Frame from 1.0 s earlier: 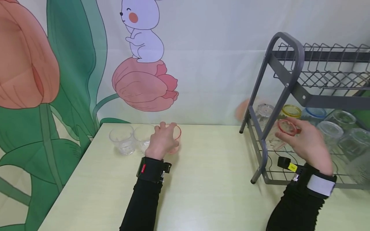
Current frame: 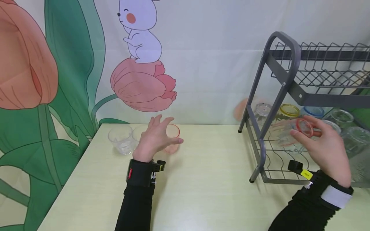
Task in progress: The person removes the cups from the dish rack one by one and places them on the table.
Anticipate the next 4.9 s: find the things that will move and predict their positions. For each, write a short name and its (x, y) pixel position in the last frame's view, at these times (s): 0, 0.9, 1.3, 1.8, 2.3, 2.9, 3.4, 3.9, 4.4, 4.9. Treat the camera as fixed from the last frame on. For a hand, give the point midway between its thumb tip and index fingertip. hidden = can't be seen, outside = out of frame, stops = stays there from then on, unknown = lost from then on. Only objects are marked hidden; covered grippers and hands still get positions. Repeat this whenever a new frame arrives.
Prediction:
small pink glass cup: (294, 132) (281, 141) (256, 136) (238, 127) (220, 127) (213, 128) (198, 128) (190, 132) (190, 134) (190, 136)
left hand: (174, 128) (178, 131) (190, 130) (204, 129) (204, 127) (200, 126) (190, 126) (186, 127) (188, 130) (190, 131)
right hand: (280, 121) (276, 132) (256, 128) (237, 122) (221, 121) (214, 122) (220, 122) (236, 122) (271, 120) (278, 116)

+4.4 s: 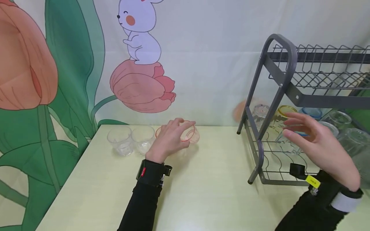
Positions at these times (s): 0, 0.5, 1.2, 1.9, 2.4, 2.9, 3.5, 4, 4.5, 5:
blue glass cup: (293, 138) (293, 138) (293, 137) (288, 138) (287, 140) (290, 139) (296, 141) (301, 139) (280, 138) (254, 137)
left hand: (187, 131) (189, 132) (188, 137) (188, 134) (191, 135) (195, 133) (200, 134) (204, 137) (216, 137) (218, 136)
right hand: (269, 121) (276, 117) (280, 122) (276, 125) (274, 126) (277, 126) (287, 128) (294, 128) (274, 129) (250, 128)

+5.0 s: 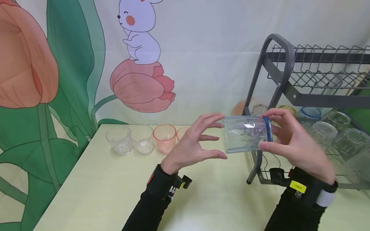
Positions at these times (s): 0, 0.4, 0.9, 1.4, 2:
blue glass cup: (247, 134) (240, 131) (233, 132) (227, 133) (198, 142)
left hand: (216, 135) (213, 132) (210, 131) (206, 133) (184, 139)
right hand: (248, 127) (240, 126) (234, 128) (232, 129) (252, 133)

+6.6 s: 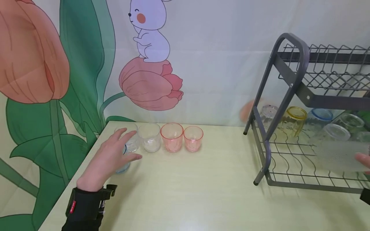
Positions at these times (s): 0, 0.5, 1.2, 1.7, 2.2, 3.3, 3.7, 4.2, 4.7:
tall frosted textured cup: hidden (316, 154) (247, 144) (227, 142) (221, 142) (208, 145) (203, 152) (187, 154) (170, 159)
left hand: (140, 141) (167, 144) (189, 145) (201, 143) (202, 141) (194, 142) (194, 147) (184, 148) (170, 150)

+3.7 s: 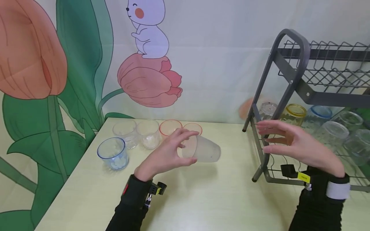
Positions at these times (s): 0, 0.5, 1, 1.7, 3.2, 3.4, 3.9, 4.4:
tall frosted textured cup: (202, 149) (186, 151) (170, 156) (146, 153) (143, 154) stops
tall clear glass cup: (330, 137) (330, 137) (330, 137) (327, 137) (326, 139) (330, 137) (335, 141) (309, 142)
left hand: (192, 144) (183, 145) (169, 147) (148, 145) (150, 145) (152, 146) (156, 147) (162, 149)
right hand: (249, 134) (280, 128) (296, 123) (303, 126) (310, 128) (315, 126) (317, 125) (295, 129)

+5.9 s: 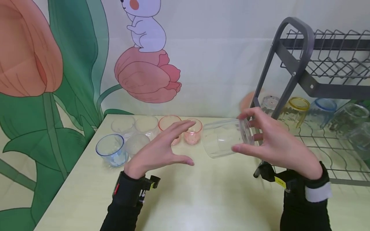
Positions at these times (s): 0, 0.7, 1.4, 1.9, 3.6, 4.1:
tall clear glass cup: (227, 137) (219, 132) (216, 133) (209, 138) (167, 150) (165, 149)
left hand: (190, 140) (200, 131) (199, 132) (194, 135) (170, 141) (170, 141)
right hand: (227, 131) (223, 125) (219, 127) (238, 126) unknown

